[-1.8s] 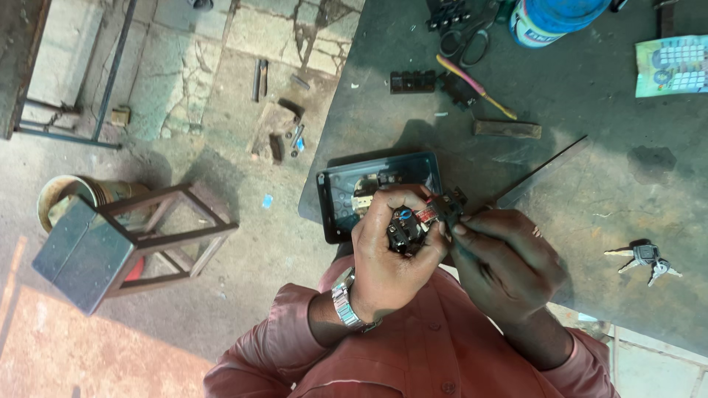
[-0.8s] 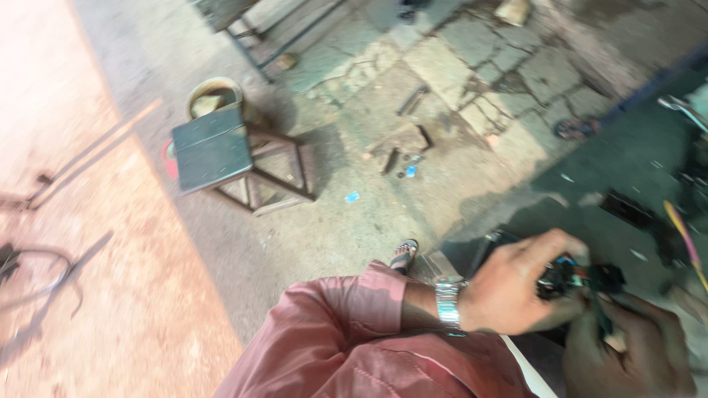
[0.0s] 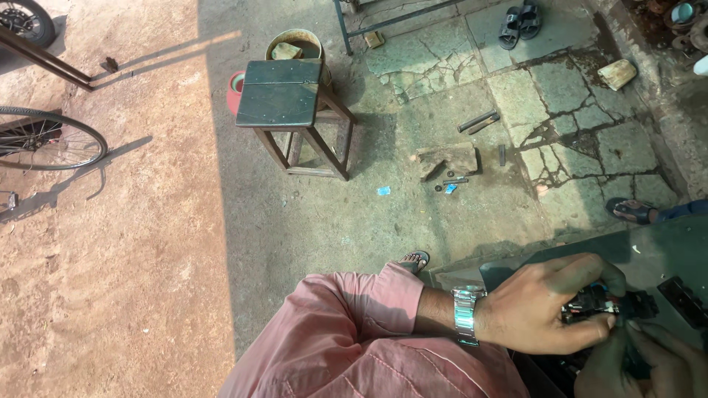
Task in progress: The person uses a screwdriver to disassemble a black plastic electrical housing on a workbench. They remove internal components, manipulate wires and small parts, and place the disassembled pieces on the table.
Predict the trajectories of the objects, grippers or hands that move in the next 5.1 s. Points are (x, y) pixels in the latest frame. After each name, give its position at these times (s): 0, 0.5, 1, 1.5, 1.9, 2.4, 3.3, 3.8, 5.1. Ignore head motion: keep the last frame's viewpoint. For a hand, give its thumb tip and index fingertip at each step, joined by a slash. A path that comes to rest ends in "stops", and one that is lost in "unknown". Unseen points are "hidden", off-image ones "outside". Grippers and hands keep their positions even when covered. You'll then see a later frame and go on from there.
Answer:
black electrical contactor block with wires: (603, 306) (604, 329) (626, 357) (628, 362) (632, 365) (626, 363) (636, 373) (627, 377) (619, 378)
small thin dark abrasive strip: (631, 352) (626, 375) outside outside outside outside outside outside outside
left hand: (605, 326)/(603, 298) (605, 337)/(628, 318) (612, 364)/(645, 345) (614, 373)/(646, 356) (614, 369)/(645, 353) (608, 369)/(645, 354) (643, 347)/(664, 339) (636, 377)/(664, 347) (631, 393)/(664, 368)
right hand: (611, 330)/(622, 336) (624, 354)/(643, 360) (638, 379)/(655, 392) (644, 386)/outside (649, 390)/outside (643, 389)/outside outside outside outside/(671, 397)

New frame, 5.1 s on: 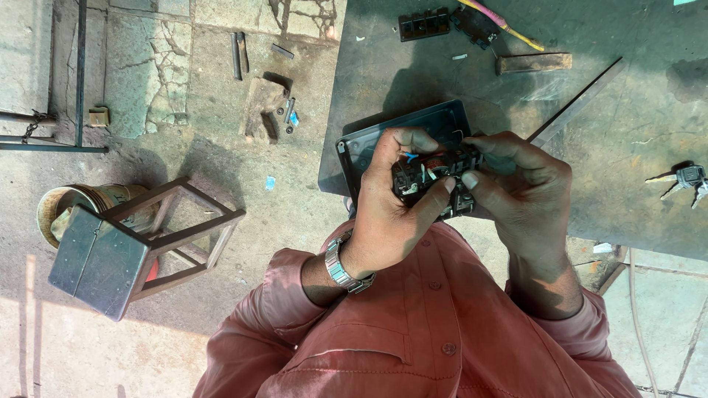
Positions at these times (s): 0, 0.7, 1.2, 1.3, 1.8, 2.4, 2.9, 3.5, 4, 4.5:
black electrical contactor block with wires: (436, 180) (436, 185) (431, 170) (432, 175) (464, 183) stops
small thin dark abrasive strip: (497, 164) (500, 160) (497, 162) (496, 159) hidden hidden (494, 214) hidden hidden hidden
left hand: (448, 183)/(433, 148) (422, 172)/(432, 135) (379, 130)/(444, 120) (385, 131)/(452, 128) (444, 156)/(480, 144) (457, 165)/(477, 137) (461, 169)/(475, 143) (459, 168)/(470, 146) stops
right hand: (469, 174)/(472, 143) (486, 169)/(482, 133) (486, 168)/(481, 148) (508, 167)/(496, 148) (484, 194)/(487, 182) (468, 199)/(472, 188) (468, 200)/(479, 189) (466, 199)/(472, 186) (476, 194)/(478, 189) (477, 194)/(475, 188)

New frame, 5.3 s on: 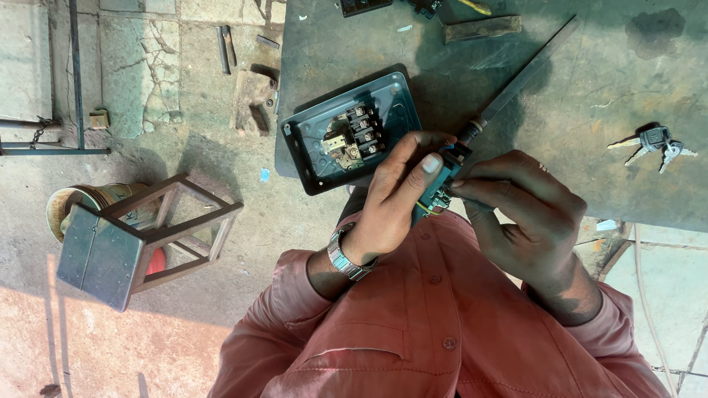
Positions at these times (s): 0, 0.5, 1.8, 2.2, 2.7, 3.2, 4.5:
right hand: (465, 191)/(463, 182) (451, 204)/(458, 188) (454, 195)/(462, 183) (457, 192)/(464, 183) (450, 201)/(457, 188) stops

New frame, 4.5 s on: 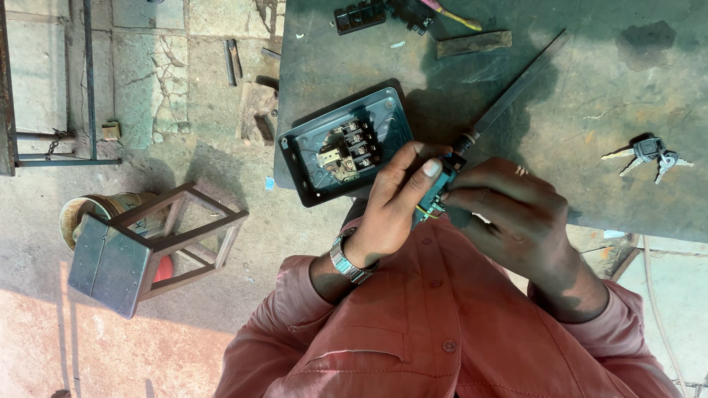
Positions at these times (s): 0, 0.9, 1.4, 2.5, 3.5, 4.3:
black electrical contactor block with wires: (438, 188) (435, 182) (433, 181) (420, 183) (459, 205) (429, 210)
small thin dark abrasive strip: (458, 214) (473, 194) (473, 194) (450, 208) hidden hidden
left hand: (434, 162)/(451, 155) (439, 160)/(441, 154) (443, 161)/(440, 153) (417, 180)/(422, 160) (431, 190)/(454, 167) (423, 177)/(436, 170)
right hand: (445, 205)/(450, 195) (449, 184)/(460, 176) (452, 185)/(466, 182) (436, 212)/(453, 203) (463, 231)/(484, 232) (442, 234)/(466, 222)

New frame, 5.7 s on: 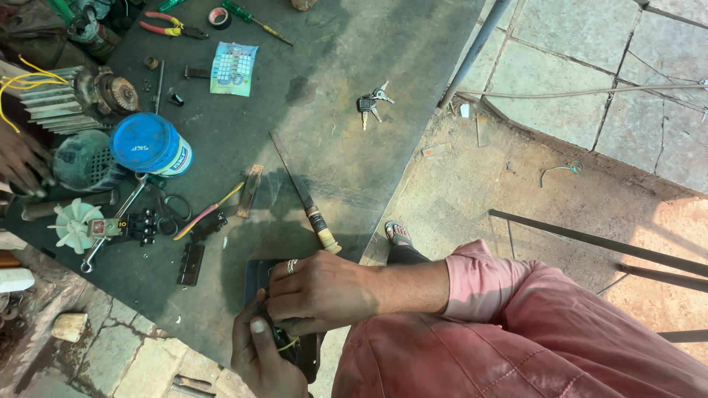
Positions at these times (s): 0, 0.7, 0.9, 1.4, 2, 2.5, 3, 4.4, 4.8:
black electrical contactor block with wires: (279, 334) (276, 333) (276, 332) (280, 338) (281, 338) (281, 334) (282, 334) (297, 325) (297, 314)
small thin dark abrasive strip: hidden (291, 323) (295, 325) (291, 332) (294, 333) (293, 341) (291, 340) (313, 332) hidden
left hand: (252, 320)/(263, 296) (257, 321)/(263, 299) (259, 319)/(264, 298) (261, 325)/(264, 304) (265, 324)/(265, 302) (269, 322)/(270, 299) (270, 315)/(271, 293) (280, 303)/(282, 279) (272, 317)/(273, 289)
right hand: (287, 333)/(279, 316) (287, 331)/(281, 321) (280, 337)/(280, 323) (284, 346)/(278, 334) (286, 349)/(280, 340) (283, 347)/(279, 335) (281, 355)/(278, 345) (293, 339)/(294, 338) (429, 362)/(406, 350)

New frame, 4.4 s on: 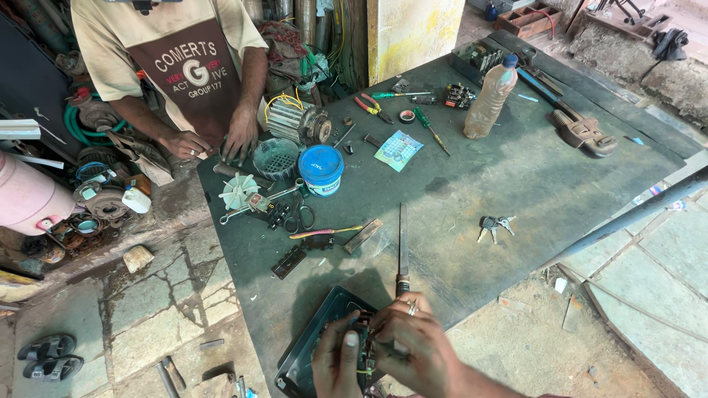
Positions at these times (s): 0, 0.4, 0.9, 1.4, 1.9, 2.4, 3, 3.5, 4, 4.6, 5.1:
black electrical contactor block with wires: (363, 349) (360, 347) (353, 353) (356, 351) (351, 346) (349, 348) (346, 344) (352, 346) (347, 343) (350, 343) (353, 341)
left hand: (350, 330)/(356, 315) (343, 334)/(349, 317) (330, 335)/(354, 317) (329, 330)/(356, 317) (330, 327)/(356, 316) (337, 336)/(348, 322) (333, 336)/(341, 318) (338, 334)/(347, 320) (336, 331)/(342, 312) (341, 332)/(346, 313) (344, 332)/(349, 313)
right hand: (368, 348)/(376, 343) outside/(483, 381) (368, 354)/(364, 339) (371, 344)/(366, 332) (363, 347)/(360, 333) (361, 354)/(363, 338) (354, 349)/(361, 336) (359, 357)/(364, 345) (354, 350)/(359, 339) (359, 348)/(364, 338) (364, 350)/(371, 339)

